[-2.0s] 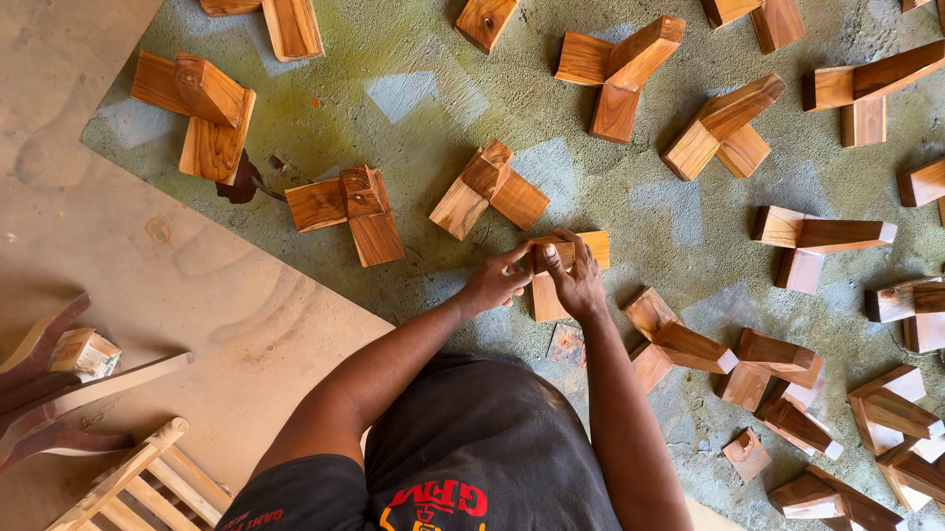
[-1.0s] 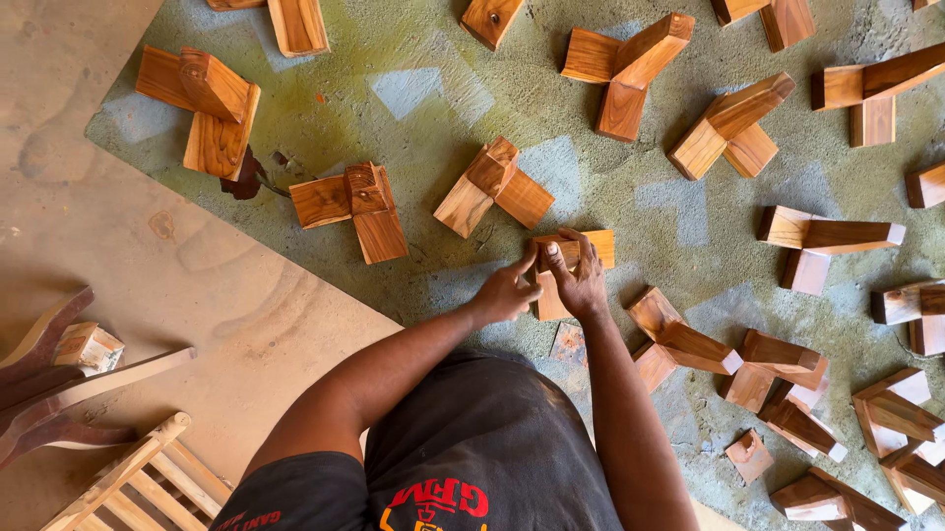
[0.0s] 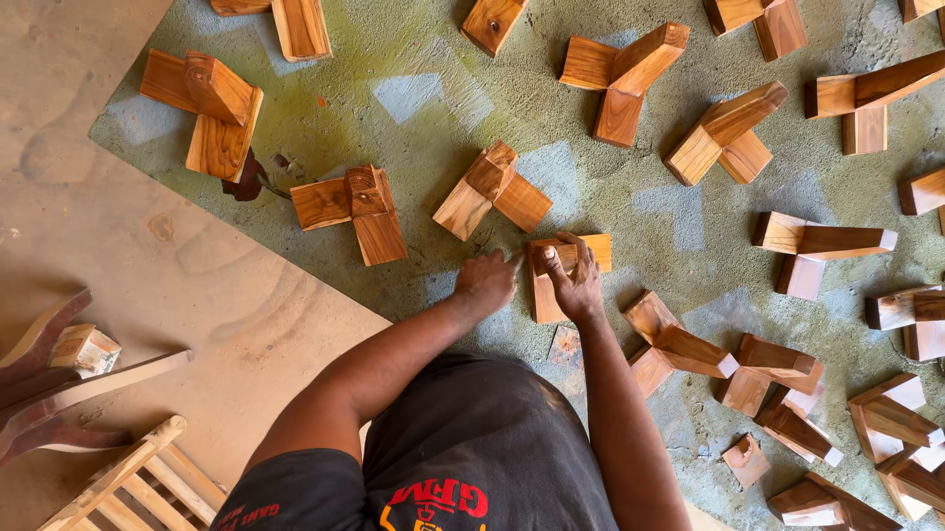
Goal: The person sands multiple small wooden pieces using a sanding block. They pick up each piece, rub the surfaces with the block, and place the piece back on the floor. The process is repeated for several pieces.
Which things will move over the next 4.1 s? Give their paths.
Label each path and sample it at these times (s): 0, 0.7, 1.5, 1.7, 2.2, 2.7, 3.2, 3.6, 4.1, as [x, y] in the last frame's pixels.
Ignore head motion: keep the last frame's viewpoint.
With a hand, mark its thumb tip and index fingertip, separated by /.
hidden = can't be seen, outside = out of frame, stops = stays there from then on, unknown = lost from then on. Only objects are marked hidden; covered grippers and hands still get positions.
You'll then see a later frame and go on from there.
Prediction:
three-armed wooden furniture leg: [558, 265] [558, 265] [561, 276] [577, 301] [579, 302] [579, 303] stops
left hand: [510, 271]/[529, 236] [539, 309]/[532, 263] [517, 320]/[530, 294] [537, 325]/[552, 297] [573, 322]/[589, 288] [548, 340]/[564, 309] [553, 338]/[566, 303] [559, 332]/[575, 289] [547, 333]/[560, 296]
right hand: [537, 239]/[556, 224] [540, 236]/[556, 224] [551, 324]/[592, 289] [575, 333]/[609, 277] [566, 343]/[615, 279] stops

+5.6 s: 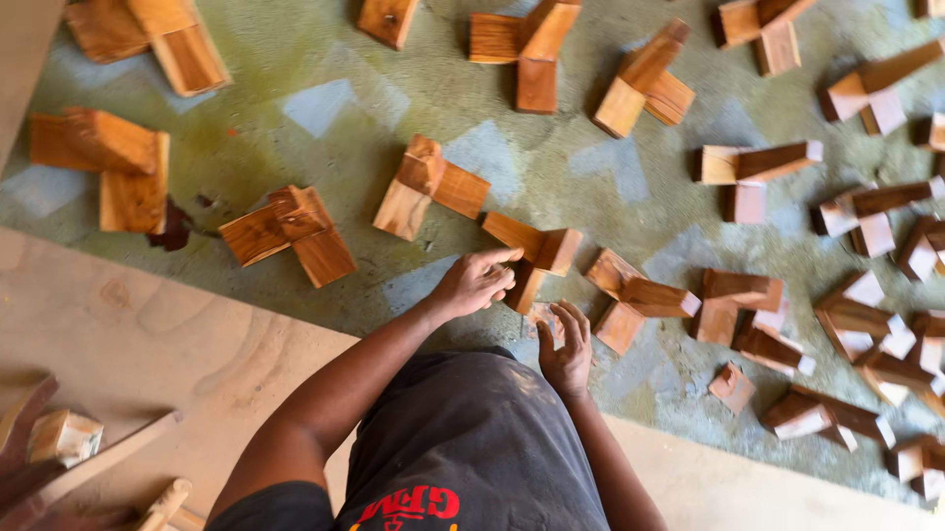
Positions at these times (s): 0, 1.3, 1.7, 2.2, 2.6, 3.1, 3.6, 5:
left hand: [511, 273]/[518, 250] [556, 373]/[541, 372] [521, 289]/[510, 305] [529, 243]/[536, 245] [537, 255]/[548, 230] [521, 286]/[533, 256] stops
right hand: [538, 316]/[553, 297] [563, 397]/[579, 364] [599, 305]/[606, 292] [572, 185]/[559, 186] [588, 185]/[561, 192] [591, 187]/[561, 196] [589, 187]/[561, 200] [588, 189]/[558, 203]

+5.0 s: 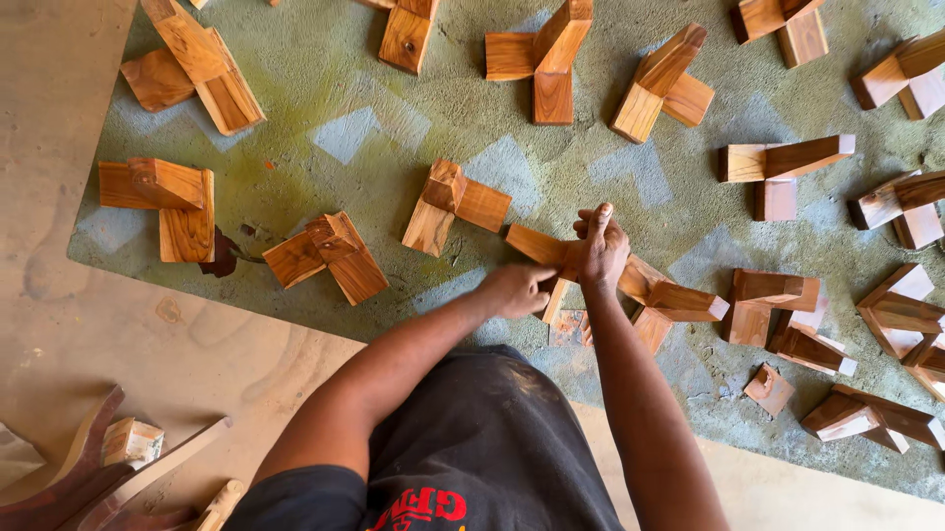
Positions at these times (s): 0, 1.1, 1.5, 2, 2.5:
three-armed wooden furniture leg: [564, 261] [628, 212] stops
three-armed wooden furniture leg: [449, 201] [449, 201] [458, 205] [513, 252] [512, 247]
left hand: [542, 296]/[550, 266] [430, 298]/[417, 265] [409, 302]/[401, 270] [476, 283]/[472, 249] [502, 263]/[504, 226]
right hand: [608, 197]/[579, 210] [479, 232]/[519, 174] [483, 240]/[495, 193] [514, 269]/[533, 215] [546, 183]/[527, 187]

